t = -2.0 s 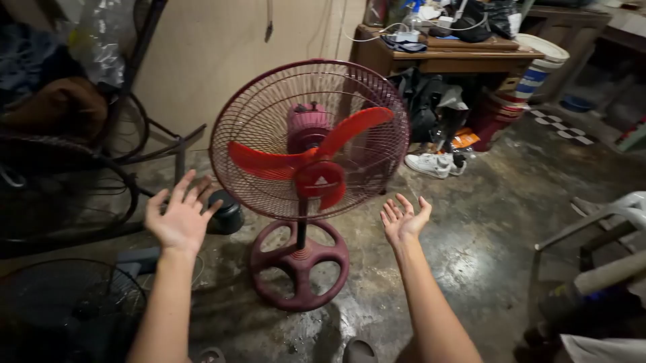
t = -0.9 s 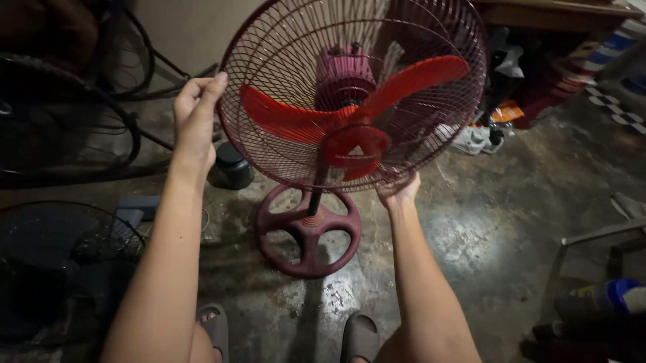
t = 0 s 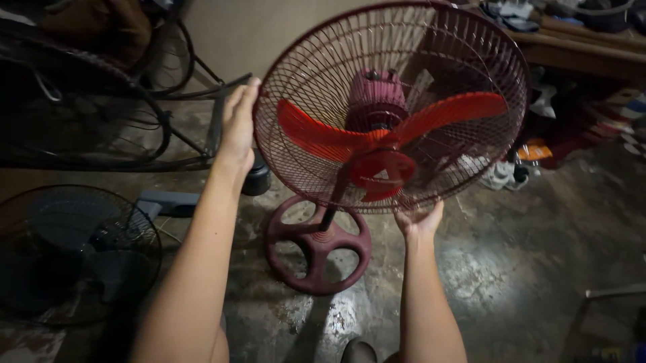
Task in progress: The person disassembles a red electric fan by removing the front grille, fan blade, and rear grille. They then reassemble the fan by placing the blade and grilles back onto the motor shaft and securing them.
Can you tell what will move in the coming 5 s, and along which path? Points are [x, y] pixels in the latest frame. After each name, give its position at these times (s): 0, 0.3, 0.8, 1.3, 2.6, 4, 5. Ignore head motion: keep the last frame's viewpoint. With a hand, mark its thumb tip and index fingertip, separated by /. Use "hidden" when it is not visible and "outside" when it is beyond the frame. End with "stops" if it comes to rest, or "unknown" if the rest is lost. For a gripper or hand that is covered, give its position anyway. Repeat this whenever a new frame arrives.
maroon front fan grille: [389, 121] [376, 126] [373, 127] [378, 135] [384, 126] [385, 146] outside
left hand: [252, 86]/[264, 98] [251, 83]/[259, 85] [250, 88]/[245, 93] [230, 89]/[230, 93] [288, 174]/[311, 176] [286, 151]/[253, 132] [175, 233]/[190, 187]
right hand: [438, 198]/[417, 186] [409, 198]/[397, 193] [406, 198]/[394, 187] [524, 157]/[511, 156] [527, 104]/[509, 107] [503, 157]/[477, 151] [519, 247]/[485, 220]

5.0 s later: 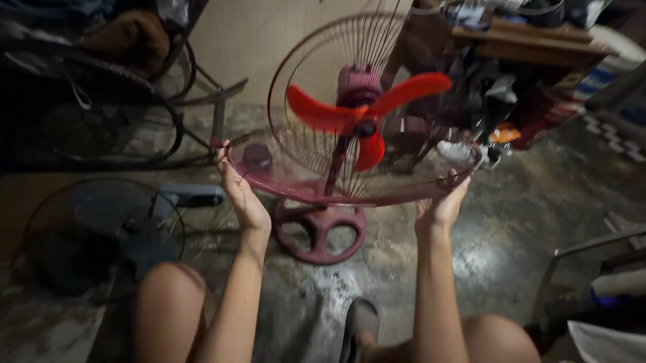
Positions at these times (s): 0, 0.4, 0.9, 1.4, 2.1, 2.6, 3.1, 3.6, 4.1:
maroon front fan grille: [348, 169] [303, 239] [296, 276] [298, 273] [307, 281] [306, 279] [305, 262] stops
left hand: [224, 167]/[228, 141] [198, 199]/[216, 182] [205, 220]/[220, 223] [248, 237]/[245, 241] [262, 265]/[252, 259] [264, 272]/[243, 256] [305, 210]/[301, 209] [278, 146]/[262, 133] [274, 117]/[260, 99]
right hand: [470, 177]/[447, 165] [403, 249]/[396, 230] [378, 278]/[378, 269] [369, 277]/[368, 273] [365, 291]/[365, 287] [360, 281]/[369, 275] [358, 208]/[359, 200] [362, 136]/[367, 133] [370, 125]/[361, 141]

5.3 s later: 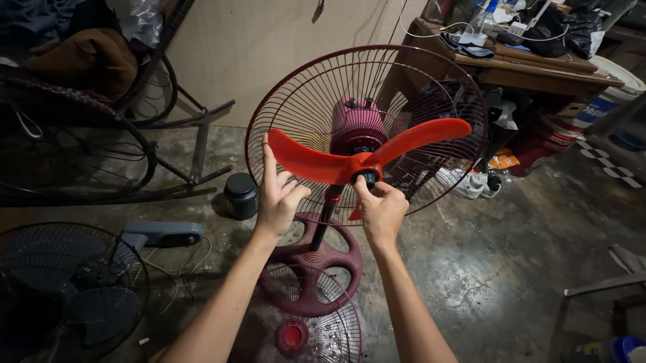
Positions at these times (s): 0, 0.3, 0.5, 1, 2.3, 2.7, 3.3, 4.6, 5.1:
left hand: [304, 189]/[265, 136] [303, 189]/[268, 132] [306, 188]/[273, 131] [314, 204]/[301, 163] [313, 187]/[296, 155] [310, 185]/[299, 140] [294, 177]/[315, 133] [280, 177]/[264, 165] [277, 176]/[273, 153]
right hand: [360, 179]/[361, 194] [356, 186]/[378, 184] [353, 185]/[374, 185] [353, 182]/[373, 187] [356, 179]/[370, 183] [350, 184]/[367, 176] [354, 190]/[357, 169] [363, 190]/[368, 169] [364, 191]/[372, 171]

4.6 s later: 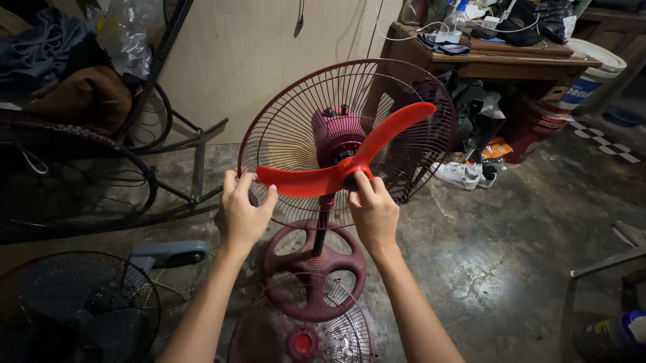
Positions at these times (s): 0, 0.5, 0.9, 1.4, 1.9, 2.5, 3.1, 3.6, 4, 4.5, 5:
left hand: [273, 188]/[257, 178] [270, 187]/[264, 166] [302, 207]/[299, 176] stops
right hand: [355, 192]/[357, 171] [356, 192]/[362, 172] [351, 187]/[368, 181] [351, 189]/[365, 175] [373, 187]/[371, 182] [351, 189]/[360, 176] [350, 191]/[364, 175] [352, 189]/[371, 186] [370, 178]/[360, 201] [353, 186]/[366, 185] [351, 186]/[369, 187]

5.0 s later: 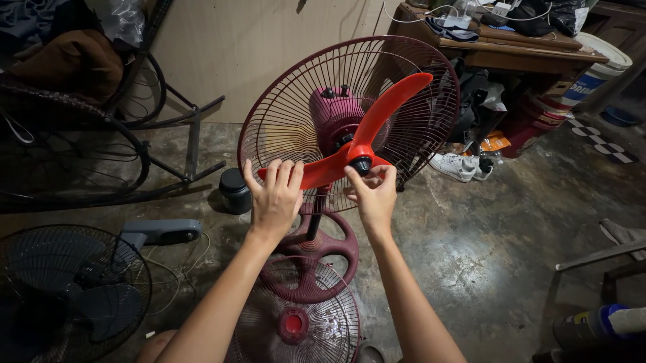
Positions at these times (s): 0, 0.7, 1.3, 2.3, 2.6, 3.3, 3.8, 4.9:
right hand: [351, 170]/[369, 173] [355, 167]/[374, 169] [365, 163]/[344, 181] [369, 171]/[353, 169] stops

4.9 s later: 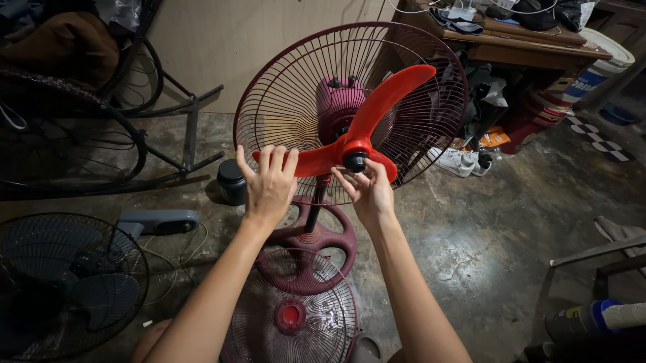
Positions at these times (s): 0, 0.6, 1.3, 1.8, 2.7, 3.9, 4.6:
red three-wing fan blade: [354, 150] [354, 150] [354, 152] [356, 151] [356, 151] [346, 229] [298, 330]
black blade lock cap: [355, 161] [355, 161] [363, 183] [356, 189] [368, 191] [390, 250] [309, 354]
left hand: [294, 177]/[294, 149] [293, 177]/[294, 149] [294, 177]/[294, 149] [293, 179]/[293, 146] [293, 171]/[304, 143] [287, 226]/[306, 208] [247, 230]/[256, 224]
right hand: [370, 159]/[351, 159] [375, 158]/[353, 162] [372, 155]/[353, 161] [354, 166]/[355, 164] [366, 160]/[373, 146] [363, 236]/[367, 228] [302, 334]/[303, 335]

